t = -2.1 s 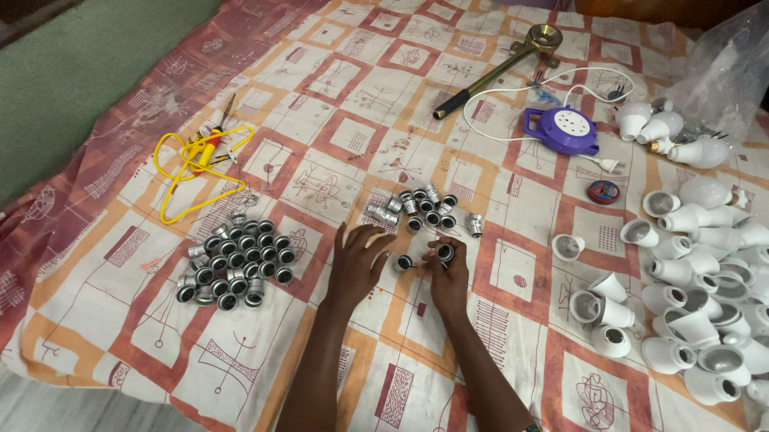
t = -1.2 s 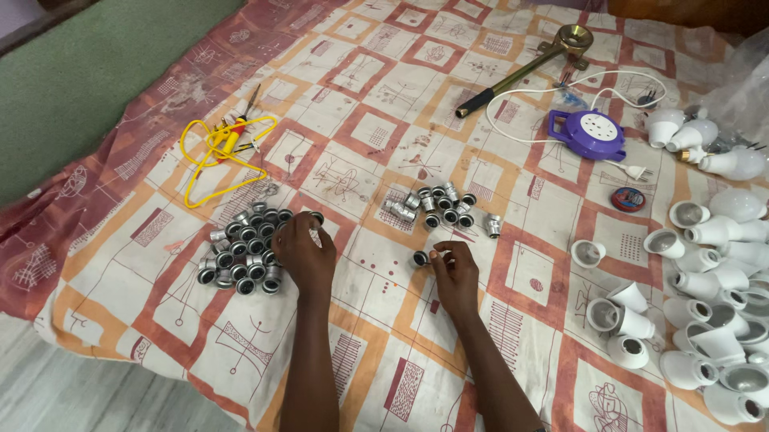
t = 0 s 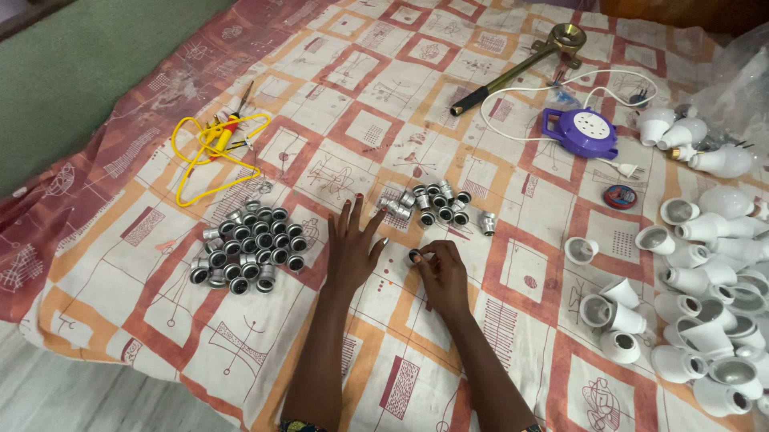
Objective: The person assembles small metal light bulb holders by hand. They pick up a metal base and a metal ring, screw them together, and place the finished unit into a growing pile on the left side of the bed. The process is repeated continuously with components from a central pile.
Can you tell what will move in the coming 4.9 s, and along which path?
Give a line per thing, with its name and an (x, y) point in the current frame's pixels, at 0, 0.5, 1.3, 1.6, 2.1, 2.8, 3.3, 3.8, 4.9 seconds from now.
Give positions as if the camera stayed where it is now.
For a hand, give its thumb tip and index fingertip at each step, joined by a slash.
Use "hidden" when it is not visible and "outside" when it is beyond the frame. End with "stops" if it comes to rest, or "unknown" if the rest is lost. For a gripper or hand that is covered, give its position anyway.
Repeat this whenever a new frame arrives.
left hand: (384, 241)/(383, 208) (387, 239)/(381, 209) (449, 234)/(453, 195) (438, 251)/(442, 221) (400, 267)/(405, 242) (400, 265)/(407, 235) (399, 261)/(403, 229) (400, 259)/(400, 228) (416, 267)/(407, 235)
right hand: (416, 258)/(422, 254) (413, 262)/(421, 254) (433, 249)/(440, 245) (449, 245)/(457, 237) (406, 267)/(414, 249) (409, 266)/(410, 255) (407, 265)/(409, 255) (413, 259)/(414, 250) (422, 256)/(423, 250)

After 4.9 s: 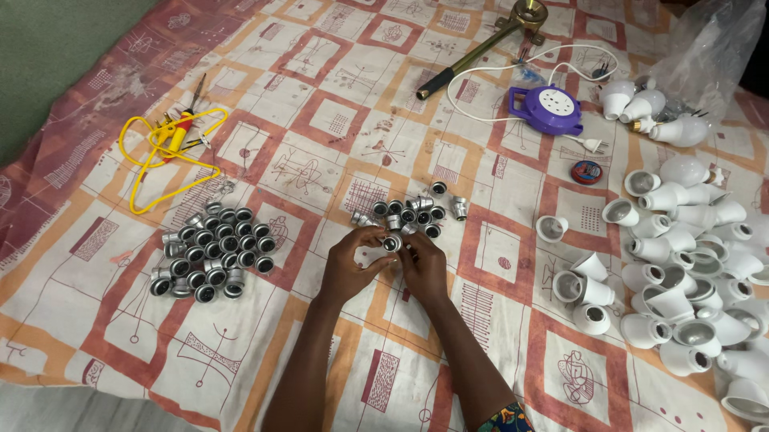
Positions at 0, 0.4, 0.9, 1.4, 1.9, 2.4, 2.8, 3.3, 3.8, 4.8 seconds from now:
left hand: (393, 260)/(381, 229) (389, 257)/(386, 234) (384, 249)/(381, 231) (382, 249)/(379, 231) (383, 251)/(383, 229) (385, 254)/(387, 231) (384, 259)/(390, 241) (384, 255)/(389, 235) (381, 255)/(386, 235) (377, 249)/(380, 230)
right hand: (399, 248)/(399, 242) (398, 249)/(397, 243) (396, 248)/(398, 244) (396, 247)/(399, 244) (398, 242)/(400, 239) (396, 244)/(399, 241) (396, 244)/(399, 243) (394, 245)/(397, 245) (390, 249)/(392, 245) (385, 255)/(387, 238)

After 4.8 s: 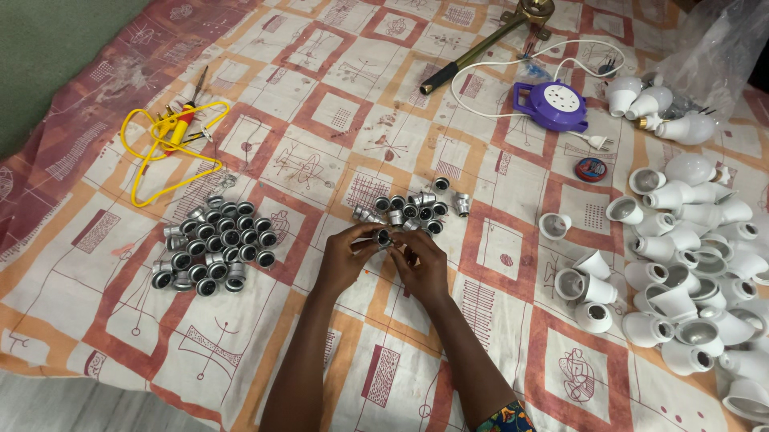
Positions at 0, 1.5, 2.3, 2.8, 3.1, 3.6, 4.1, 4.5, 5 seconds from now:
silver metal bulb base: (382, 236) (387, 239) (385, 241) (377, 240) (384, 244) (297, 219) (263, 225) (255, 232) (253, 234)
left hand: (380, 246)/(383, 226) (382, 250)/(387, 228) (380, 249)/(386, 230) (379, 247)/(378, 230) (382, 252)/(386, 232) (311, 218)/(303, 214) (254, 223)/(275, 195) (267, 218)/(287, 191) (370, 241)/(368, 211)

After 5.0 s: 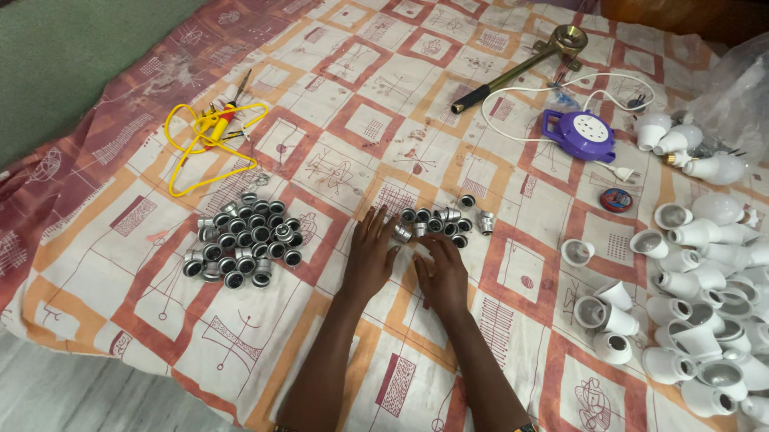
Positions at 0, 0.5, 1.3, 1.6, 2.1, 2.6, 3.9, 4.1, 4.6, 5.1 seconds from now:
silver metal bulb base: (390, 227) (387, 239) (400, 247) (399, 245) (409, 241) (409, 245) (404, 246) (410, 244) stops
silver metal bulb base: (402, 234) (397, 240) (406, 257) (403, 255) (408, 250) (409, 254) (411, 249) (417, 251) stops
left hand: (394, 249)/(395, 219) (388, 249)/(392, 230) (395, 248)/(400, 230) (396, 244)/(400, 237) (404, 257)/(410, 232) (405, 257)/(411, 236) (416, 259)/(411, 239) stops
right hand: (416, 258)/(420, 240) (404, 270)/(406, 235) (408, 263)/(413, 250) (405, 264)/(412, 253) (416, 258)/(421, 251) (418, 257)/(422, 252) (412, 265)/(419, 244) (413, 262)/(420, 241) (414, 258)/(421, 237) (417, 258)/(422, 239)

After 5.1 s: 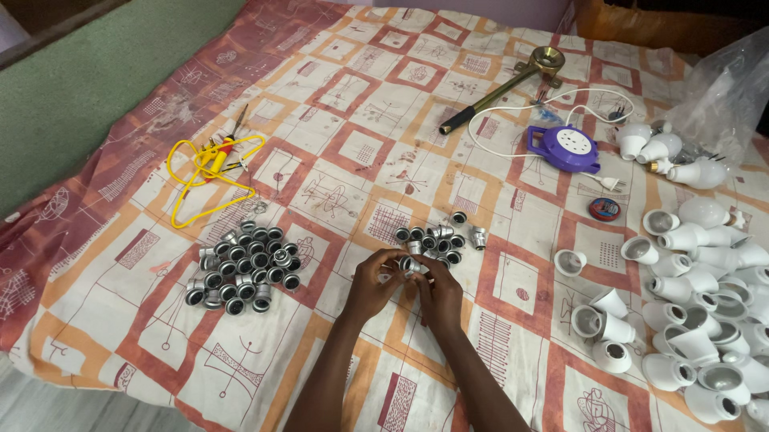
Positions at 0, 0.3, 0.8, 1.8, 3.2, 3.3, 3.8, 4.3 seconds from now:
left hand: (409, 272)/(405, 254) (402, 270)/(404, 251) (404, 273)/(405, 252) (390, 274)/(395, 248) (395, 275)/(398, 242) stops

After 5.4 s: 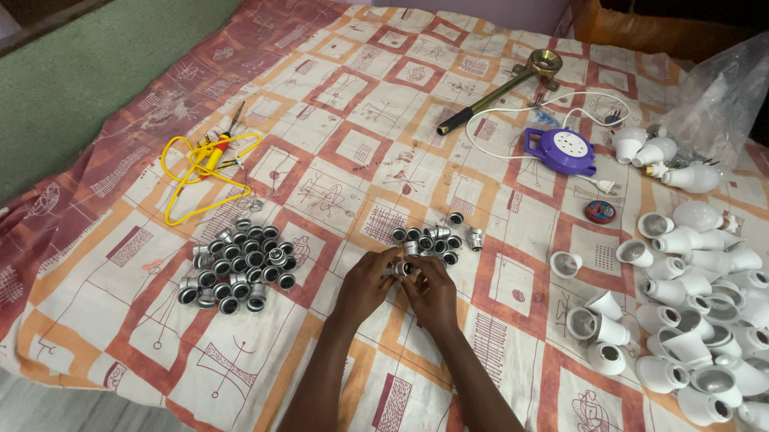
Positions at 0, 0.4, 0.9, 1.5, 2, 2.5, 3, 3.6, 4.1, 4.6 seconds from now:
silver metal bulb base: (396, 268) (397, 272) (397, 266) (396, 270) (385, 251) (392, 261) stops
left hand: (394, 280)/(398, 247) (393, 282)/(399, 249) (395, 279)/(399, 249) (395, 282)/(398, 249) (387, 261)/(378, 235) (395, 272)/(394, 249) stops

